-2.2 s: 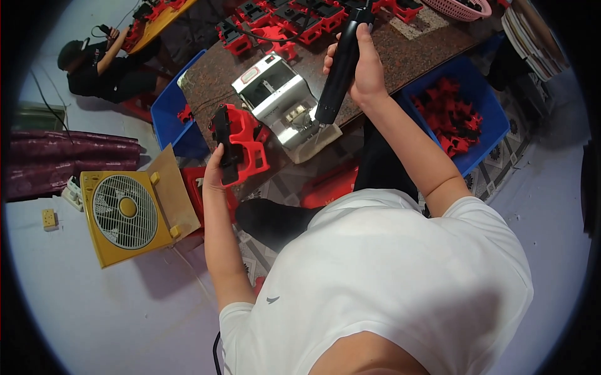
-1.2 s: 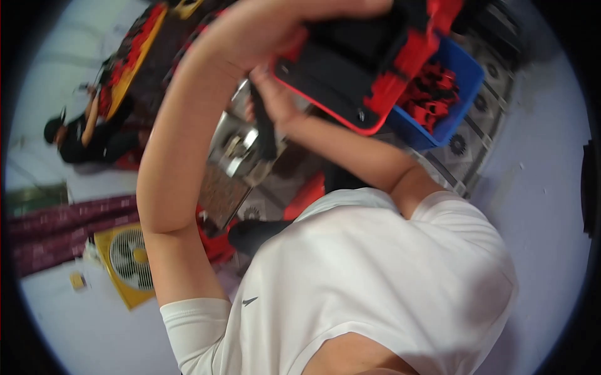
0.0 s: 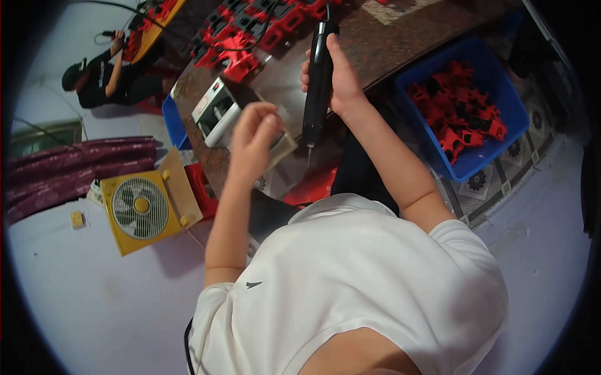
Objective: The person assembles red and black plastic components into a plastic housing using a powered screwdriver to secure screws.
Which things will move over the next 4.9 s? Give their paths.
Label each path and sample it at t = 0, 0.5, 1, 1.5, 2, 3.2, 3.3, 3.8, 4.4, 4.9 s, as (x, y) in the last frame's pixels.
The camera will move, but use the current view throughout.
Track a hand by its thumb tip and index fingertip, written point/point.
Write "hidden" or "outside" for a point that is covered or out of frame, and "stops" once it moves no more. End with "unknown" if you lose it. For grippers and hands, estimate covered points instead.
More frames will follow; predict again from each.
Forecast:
black electric screwdriver: (318, 84) (240, 108) (207, 134) (203, 138) (206, 137) (209, 142) stops
left hand: (274, 114)/(278, 105) (245, 151)/(261, 144) (226, 172)/(238, 162) (221, 176)/(236, 163) (224, 175)/(244, 165) (226, 179)/(244, 170) (226, 179)/(245, 171) (229, 178)/(248, 171) stops
right hand: (334, 34)/(308, 53) (218, 74)/(227, 84) (176, 114)/(193, 112) (171, 117)/(188, 117) (176, 111)/(192, 115) (178, 109)/(196, 118) (179, 107)/(196, 118) (183, 104)/(200, 118) (181, 109)/(201, 119) (179, 113)/(199, 119)

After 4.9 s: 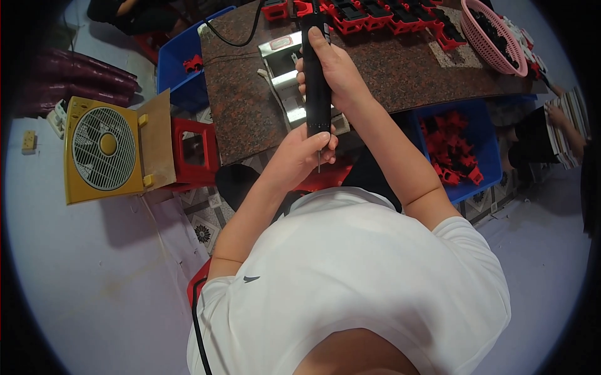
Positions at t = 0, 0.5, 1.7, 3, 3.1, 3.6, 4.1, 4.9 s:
black electric screwdriver: (316, 80) (425, 55) (394, 51) (411, 64) (405, 65) (365, 67) (345, 57) (312, 66)
red and black plastic housing: (275, 7) (275, 7) (249, 94) (248, 104) (248, 104) (261, 94) (250, 124) (254, 115)
red and black plastic housing: (301, 7) (301, 7) (301, 7) (224, 52) (224, 51) (217, 76) stops
left hand: (326, 130)/(334, 130) (251, 43)/(253, 41) (260, 119)/(250, 99) (217, 81)/(209, 62) (217, 83)/(213, 60) (256, 90)/(254, 92) (241, 120)/(234, 122) (252, 108)/(246, 103)
right hand: (312, 29)/(302, 52) (434, 36)/(415, 24) (400, 37)/(386, 29) (417, 56)/(402, 44) (409, 55)/(394, 42) (348, 60)/(353, 39) (314, 56)/(330, 33) (293, 46)/(302, 37)

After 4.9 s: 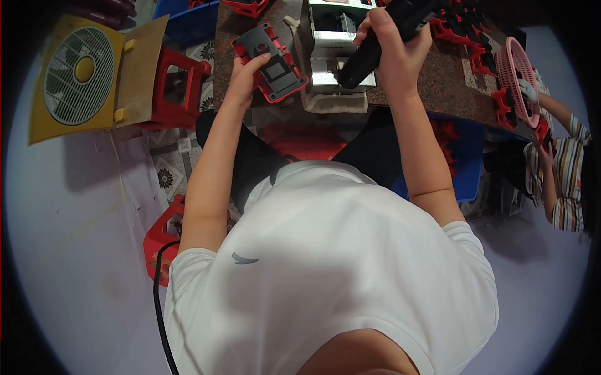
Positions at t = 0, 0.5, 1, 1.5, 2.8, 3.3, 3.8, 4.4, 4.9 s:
black electric screwdriver: (385, 39) (360, 30) (330, 22) (371, 32) (384, 42) (383, 33) (393, 23) (397, 36) (376, 25)
red and black plastic housing: (269, 63) (269, 63) (269, 63) (267, 65) (281, 47) (281, 47) (281, 47) (279, 49) (272, 59)
left hand: (268, 53)/(260, 46) (268, 54)/(259, 46) (270, 55)/(261, 47) (268, 54)/(258, 45) (327, 87)/(326, 76) (325, 71)/(323, 57) (325, 69)/(321, 57) (265, 31)/(256, 39) (250, 43)/(248, 50)
right hand: (378, 8)/(387, 4) (312, 23)/(341, 16) (296, 14)/(316, 11) (338, 5)/outside (350, 34)/(374, 18) (351, 14)/(382, 4) outside (373, 19)/(390, 10) outside

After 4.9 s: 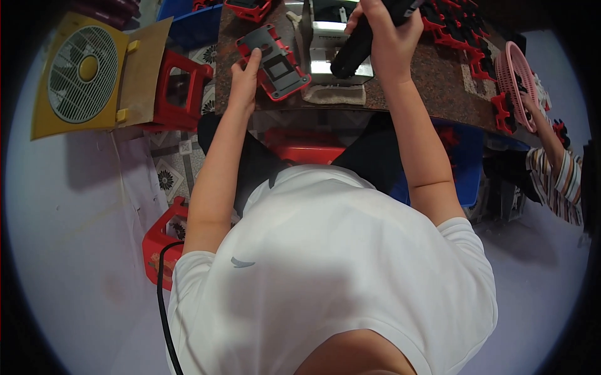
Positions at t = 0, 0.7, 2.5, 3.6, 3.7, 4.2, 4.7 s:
black electric screwdriver: (374, 30) (293, 38) (403, 33) outside outside outside outside
red and black plastic housing: (273, 63) (255, 62) (271, 65) (255, 69) (253, 70) (252, 66) (257, 69)
left hand: (252, 48)/(250, 55) (261, 50)/(262, 44) (252, 48)/(255, 49) (270, 61)/(262, 52) stops
right hand: outside (245, 68)/(264, 25) (376, 9)/(400, 8) outside outside outside outside

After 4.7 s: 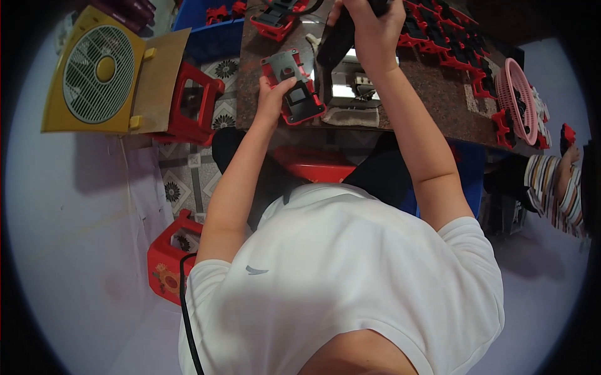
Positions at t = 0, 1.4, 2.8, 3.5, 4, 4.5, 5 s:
black electric screwdriver: (351, 21) (406, 57) (252, 2) (354, 17) (424, 101) (433, 101) (419, 73)
red and black plastic housing: (292, 87) (297, 81) (293, 82) (294, 80) (304, 73) (304, 73) (310, 45)
red and black plastic housing: (279, 17) (279, 17) (279, 17) (279, 17) (288, 10) (280, 29) (292, 9)
left hand: (293, 79)/(282, 72) (291, 74)/(278, 66) (299, 76)/(286, 70) (296, 75)/(283, 68) (286, 19)/(250, 6) (247, 27)/(257, 28) (265, 8)/(267, 8)
right hand: outside (376, 47)/(398, 35) outside (323, 11)/outside (402, 88)/(418, 76) (414, 91)/(427, 78) (396, 62)/(420, 48)

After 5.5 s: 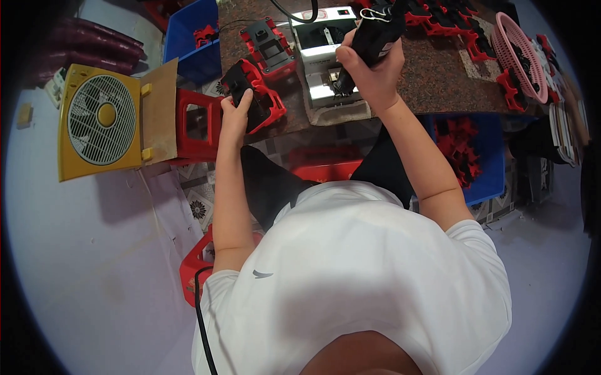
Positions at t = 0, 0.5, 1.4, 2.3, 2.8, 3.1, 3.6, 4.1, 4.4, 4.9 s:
black electric screwdriver: (368, 47) (338, 46) (293, 57) (362, 52) (322, 56) (286, 73) (240, 86) (354, 48) (362, 56) (250, 31)
red and black plastic housing: (252, 96) (257, 106) (249, 109) (254, 108) (251, 109) (242, 112) (224, 109) (252, 110) (257, 106) (248, 111)
left hand: (249, 90)/(232, 94) (269, 98)/(256, 94) (271, 96)/(250, 91) (270, 95)/(252, 92) (271, 93)/(250, 91) (272, 90)/(250, 91) (273, 94)/(246, 92) (272, 92)/(250, 89) stops
right hand: (333, 47)/(354, 28) (301, 47)/(320, 36) (255, 78)/(270, 43) (331, 54)/(344, 31) (291, 39)/(307, 29) (255, 91)/(263, 55) (219, 127)/(217, 85) (324, 46)/(340, 27) (331, 54)/(345, 36) (220, 1)/outside

